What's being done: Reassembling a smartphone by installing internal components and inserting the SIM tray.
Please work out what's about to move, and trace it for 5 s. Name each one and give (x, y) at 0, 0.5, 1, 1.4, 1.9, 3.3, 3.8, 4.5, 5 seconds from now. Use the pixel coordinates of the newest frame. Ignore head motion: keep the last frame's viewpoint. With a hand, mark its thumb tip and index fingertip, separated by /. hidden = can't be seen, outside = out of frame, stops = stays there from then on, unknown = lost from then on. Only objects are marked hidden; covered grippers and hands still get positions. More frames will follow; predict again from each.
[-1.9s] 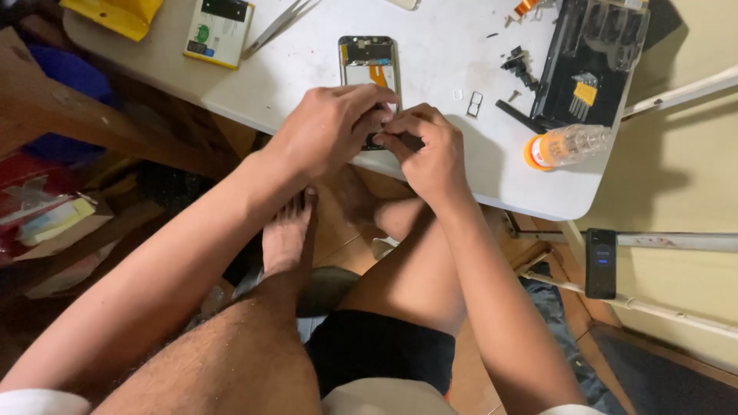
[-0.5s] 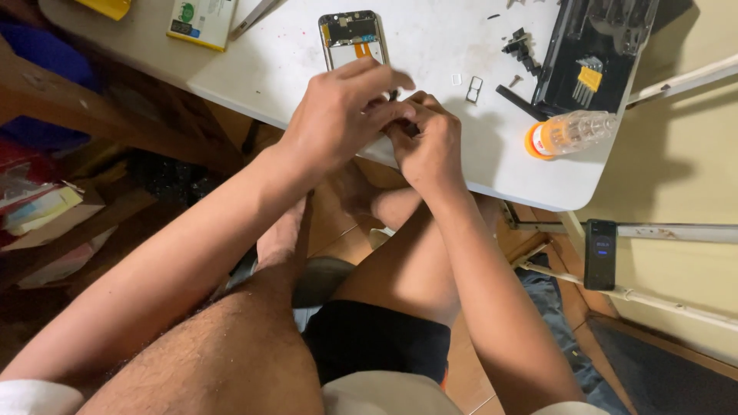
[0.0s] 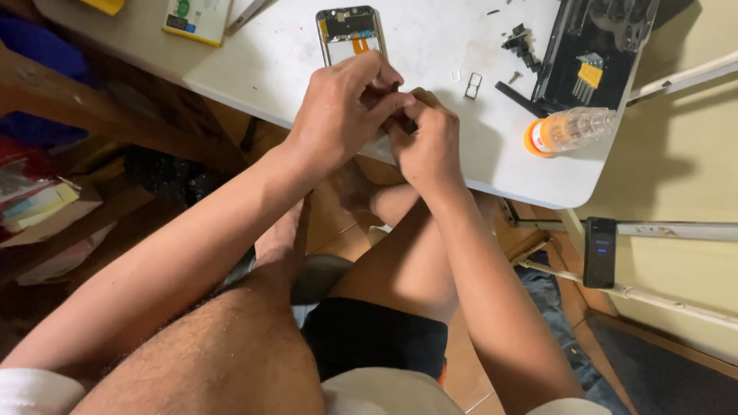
opened smartphone with orange flex cable: (356, 63) (357, 62) (355, 61) (356, 58) (351, 57) (364, 55) (378, 42) (386, 37) (386, 41)
left hand: (402, 102)/(389, 87) (402, 103)/(402, 85) (403, 99)/(372, 95) (394, 102)/(390, 88) (392, 95)/(385, 80) (324, 59)/(328, 34) (351, 107)/(346, 85) (278, 108)/(287, 113) (314, 77)/(334, 37)
right hand: (396, 126)/(389, 112) (394, 122)/(392, 110) (395, 126)/(390, 112) (393, 120)/(392, 113) (387, 119)/(392, 106) (386, 122)/(387, 99) (373, 109)/(387, 94) stops

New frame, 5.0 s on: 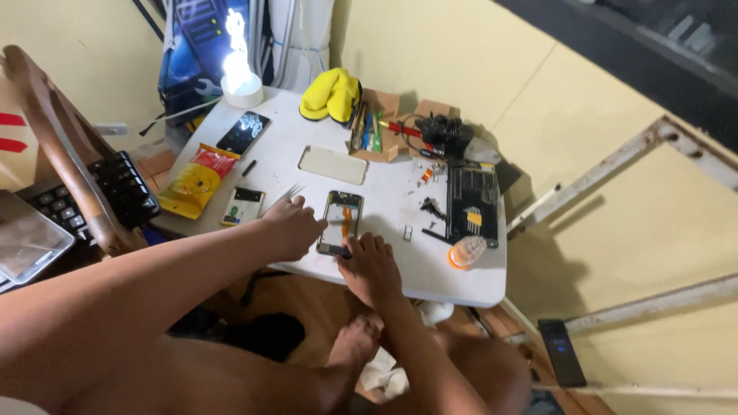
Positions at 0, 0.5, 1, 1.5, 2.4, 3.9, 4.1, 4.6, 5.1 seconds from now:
left hand: (303, 247)/(314, 226) (285, 257)/(304, 239) (306, 233)/(309, 229) (328, 224)/(341, 207) (314, 202)/(317, 197) (333, 217)/(335, 211) (329, 206)/(331, 205) (313, 192)/(318, 198) (327, 204)/(329, 206)
right hand: (337, 260)/(347, 247) (331, 265)/(345, 251) (335, 263)/(342, 248) (332, 262)/(337, 235) (337, 255)/(344, 239) (338, 251)/(345, 239) (339, 252)/(346, 239) (334, 253)/(342, 242) (332, 254)/(340, 243)

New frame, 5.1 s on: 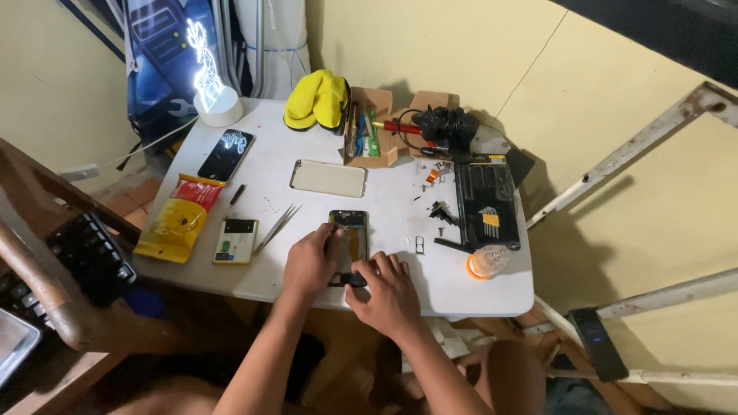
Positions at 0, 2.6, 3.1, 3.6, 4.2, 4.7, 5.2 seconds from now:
left hand: (336, 232)/(337, 232) (333, 235)/(330, 234) (331, 250)/(327, 247) (334, 252)/(331, 251) (331, 246)/(332, 249) (331, 247)/(335, 253) (337, 254)/(336, 251)

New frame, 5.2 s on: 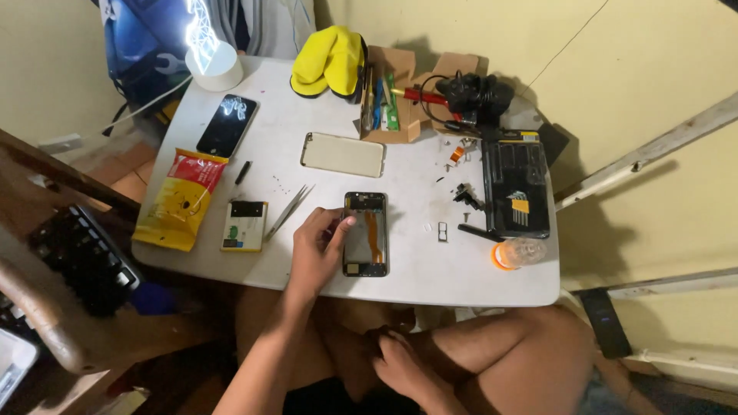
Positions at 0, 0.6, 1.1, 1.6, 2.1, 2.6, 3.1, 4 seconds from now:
opened smartphone with orange flex cable: (366, 234) (366, 234) (367, 218) (361, 221) stops
small black-handled precision screwdriver: hidden (358, 227) (358, 237) (362, 237) (367, 237) hidden hidden (392, 244)
left hand: (351, 222)/(349, 218) (359, 229)/(356, 231) (367, 240)/(364, 239) (380, 238)/(381, 234) (378, 238)/(379, 236) (382, 244)/(390, 243) (379, 250)/(382, 260) (363, 226)/(376, 223)
right hand: (377, 354)/(381, 353) (377, 281)/(385, 245) (379, 267)/(384, 241) (387, 266)/(389, 251) (386, 267)/(392, 254) (406, 248)/(398, 234) (379, 237)/(387, 236) (397, 246)/(390, 238)

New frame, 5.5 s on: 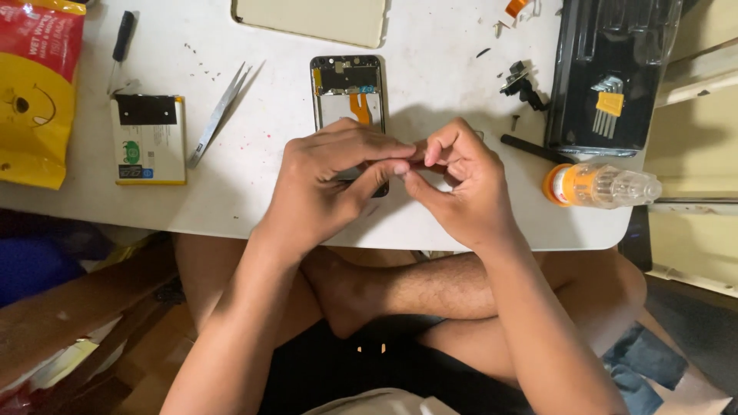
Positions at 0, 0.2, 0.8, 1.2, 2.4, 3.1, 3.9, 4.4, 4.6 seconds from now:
small black-handled precision screwdriver: (411, 164) (404, 164) (409, 157) (410, 156) (408, 162) (395, 152) (378, 129) (350, 120) (347, 120)
left hand: (403, 172)/(412, 151) (413, 179)/(404, 161) (409, 170)/(407, 151) (408, 169)/(409, 153) (411, 181)/(405, 155) (411, 170)/(387, 153) (392, 144)/(365, 125) (362, 111)/(337, 96) (361, 112)/(338, 95)
right hand: (409, 182)/(431, 164) (405, 181)/(431, 163) (407, 179)/(424, 156) (411, 178)/(418, 146) (401, 179)/(417, 146) (408, 178)/(415, 149) (406, 182)/(415, 142) (400, 186)/(398, 164) (405, 187)/(405, 156)

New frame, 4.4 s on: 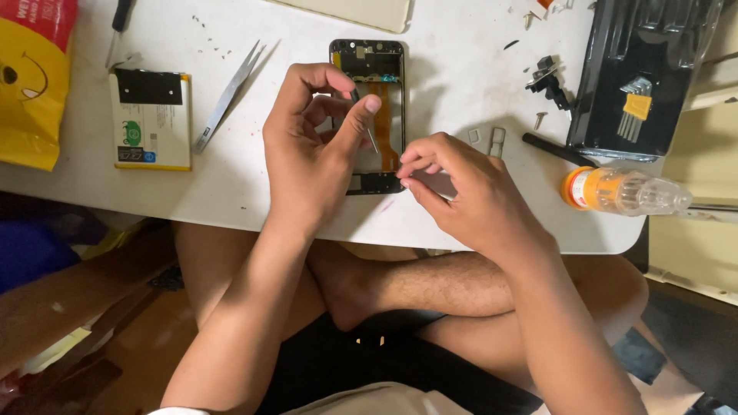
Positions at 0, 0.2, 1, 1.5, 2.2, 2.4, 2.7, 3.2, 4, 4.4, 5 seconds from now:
small black-handled precision screwdriver: (363, 115) (360, 114) (368, 116) (305, 108) (329, 113) (351, 134) (356, 138) stops
left hand: (376, 106)/(351, 90) (375, 107)/(352, 88) (379, 115)/(363, 92) (312, 120)/(303, 100) (337, 113)/(322, 91) (362, 139)/(338, 115) (373, 145)/(347, 120) (374, 144)/(349, 118) (376, 142)/(352, 114) (377, 141)/(352, 112) (372, 141)/(345, 112)
right hand: (410, 184)/(411, 162) (416, 185)/(418, 154) (410, 181)/(394, 169) (412, 184)/(412, 170) (407, 195)/(411, 181) (403, 193)/(408, 187) (406, 189)/(411, 184) (414, 191)/(411, 182) (410, 194)/(415, 189) stops

